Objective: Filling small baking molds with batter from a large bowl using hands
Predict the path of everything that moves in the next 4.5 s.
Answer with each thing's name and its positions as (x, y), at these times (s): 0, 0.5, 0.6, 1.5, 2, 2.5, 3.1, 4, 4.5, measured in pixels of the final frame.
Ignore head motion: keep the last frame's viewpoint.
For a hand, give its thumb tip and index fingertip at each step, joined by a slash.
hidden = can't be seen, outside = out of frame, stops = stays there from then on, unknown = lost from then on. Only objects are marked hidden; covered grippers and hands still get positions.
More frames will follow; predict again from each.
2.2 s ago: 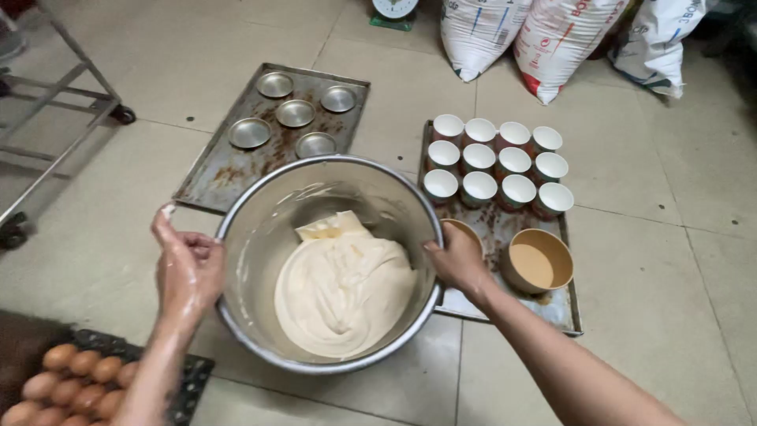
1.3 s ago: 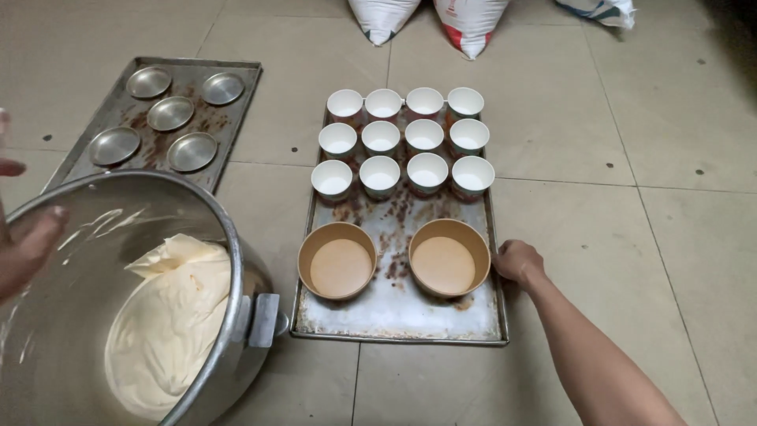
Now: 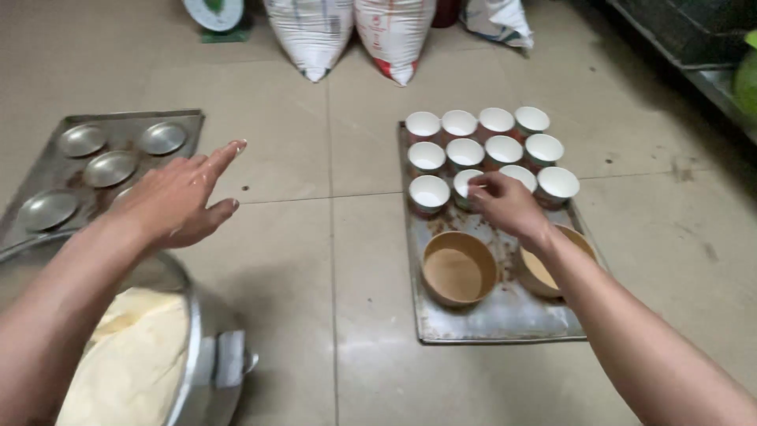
large steel mixing bowl: (130, 337) (88, 387) (116, 386) (257, 83) (248, 94) (248, 98) (241, 87) (250, 83) (237, 80)
cream plastic dough scraper: (128, 310) (128, 310) (128, 310) (128, 310) (128, 310) (287, 81) (286, 76) (259, 85) (259, 85)
left hand: (225, 205)/(233, 141) outside outside (51, 203)/(44, 160) (129, 109)/(138, 100) (257, 86)/(259, 90) (267, 76)/(265, 84) (278, 50)/(286, 59) (301, 107)/(302, 114)
right hand: (473, 192)/(469, 188) (192, 267)/(197, 269) (196, 260)/(205, 262) (326, 52)/(332, 49) (312, 55)/(314, 51) (303, 49)/(305, 46) (293, 29)/(292, 26) (302, 32)/(300, 24) (296, 37)/(295, 35)

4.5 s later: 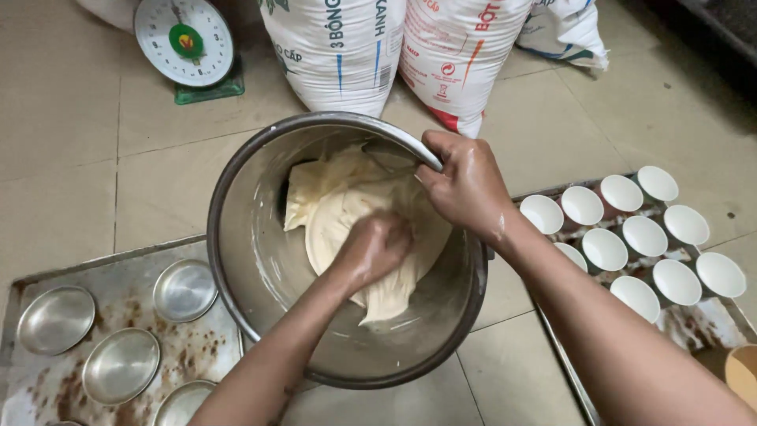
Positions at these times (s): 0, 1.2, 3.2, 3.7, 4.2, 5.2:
large steel mixing bowl: (348, 250) (339, 261) hidden (352, 239) (342, 252) (335, 260)
left hand: (408, 241)/(402, 242) (384, 285)/(387, 286) (175, 251)/(169, 269) (303, 201)/(310, 191) (400, 254)/(395, 258) (385, 264)/(385, 261)
right hand: (427, 175)/(429, 175) (398, 189)/(398, 188) unknown

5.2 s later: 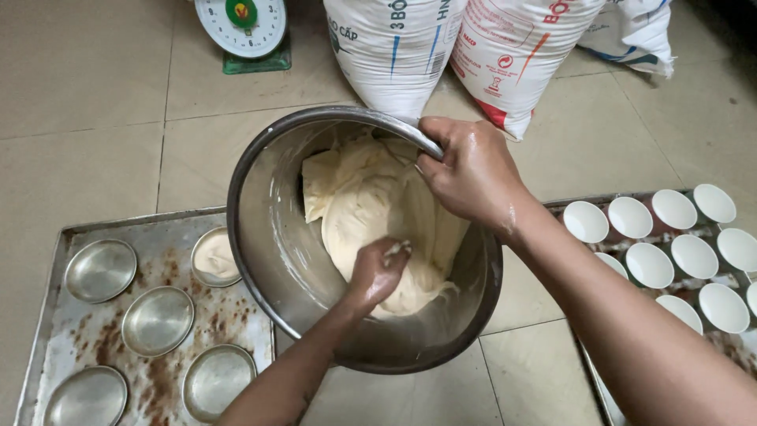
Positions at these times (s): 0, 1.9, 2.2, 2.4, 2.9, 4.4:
large steel mixing bowl: (364, 240) hidden (362, 202) (382, 218) (376, 249) (366, 240)
left hand: (408, 251)/(408, 248) (54, 220)/(54, 232) outside (206, 148)/(220, 145) (456, 272)/(440, 277) (398, 245)/(401, 248)

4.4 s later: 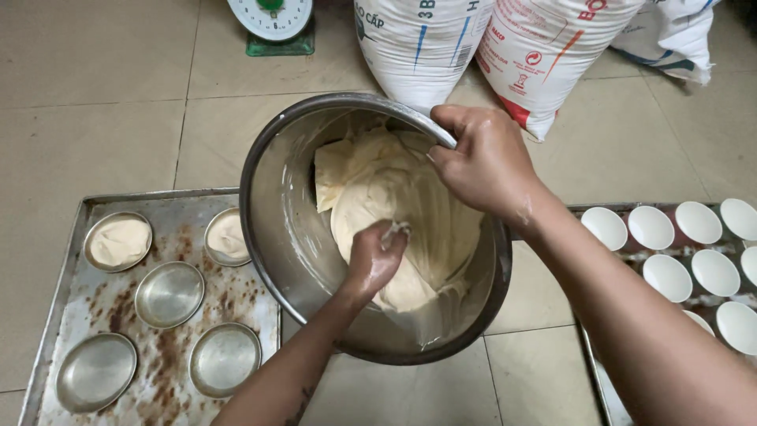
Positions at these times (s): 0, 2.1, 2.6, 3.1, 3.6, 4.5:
large steel mixing bowl: (376, 228) (430, 205) (390, 234) (386, 266) (378, 266) (371, 269)
left hand: (407, 238)/(410, 241) (100, 175)/(104, 185) (406, 188)/(400, 182) (399, 193)/(386, 192) (406, 226)/(397, 231) (401, 250)/(401, 252)
right hand: (442, 155)/(435, 151) (487, 147)/(472, 115) (449, 164)/(440, 154) (439, 180)/(442, 178) (440, 181)/(430, 173) (430, 188)/(422, 185)

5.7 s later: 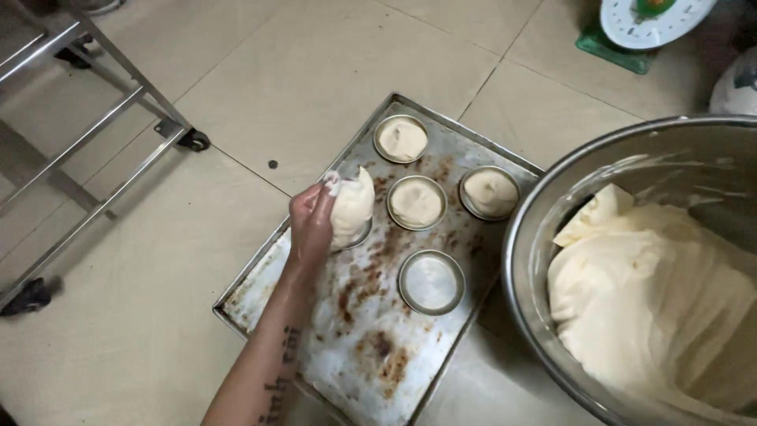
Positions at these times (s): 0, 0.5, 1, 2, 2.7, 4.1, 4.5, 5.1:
large steel mixing bowl: hidden hidden hidden outside outside hidden (733, 291) outside
left hand: (333, 181)/(350, 194) (342, 167)/(343, 174) (413, 102)/(415, 107) (715, 354)/(697, 348) (677, 324)/(678, 325) (449, 217)/(451, 225) (441, 190)/(444, 193) (665, 144)/(721, 192)

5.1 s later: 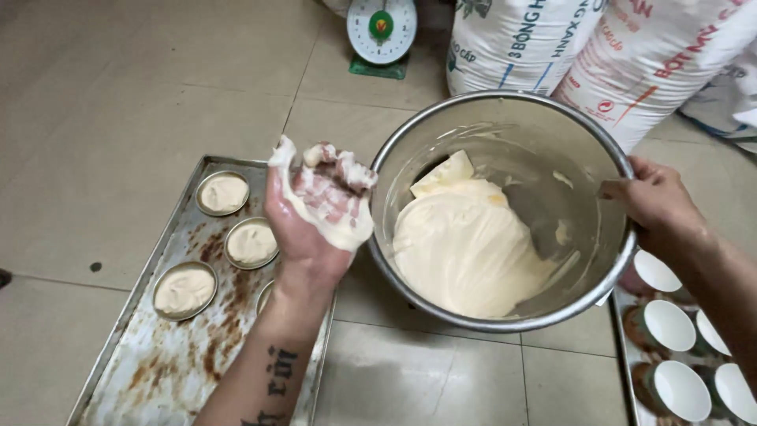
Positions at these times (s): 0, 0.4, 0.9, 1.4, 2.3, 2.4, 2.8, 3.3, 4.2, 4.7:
large steel mixing bowl: (503, 213) (540, 224) (631, 216) stops
left hand: (283, 143)/(318, 159) (403, 64)/(453, 71) (555, 50)/(539, 80) (544, 105)/(511, 149) (531, 187)/(508, 138) (526, 199)/(508, 152) (489, 219)/(507, 177) (534, 244)/(484, 246) (505, 162)/(480, 185) (516, 207)/(485, 217)
right hand: (606, 193)/(596, 176) (649, 235)/(648, 242) (519, 177)/(476, 167) (502, 178)/(463, 171) (558, 193)/(485, 174) (537, 195)/(486, 185) (526, 213)/(494, 204) (501, 223)/(489, 228) (554, 205)/(552, 217) (509, 207)/(497, 226)

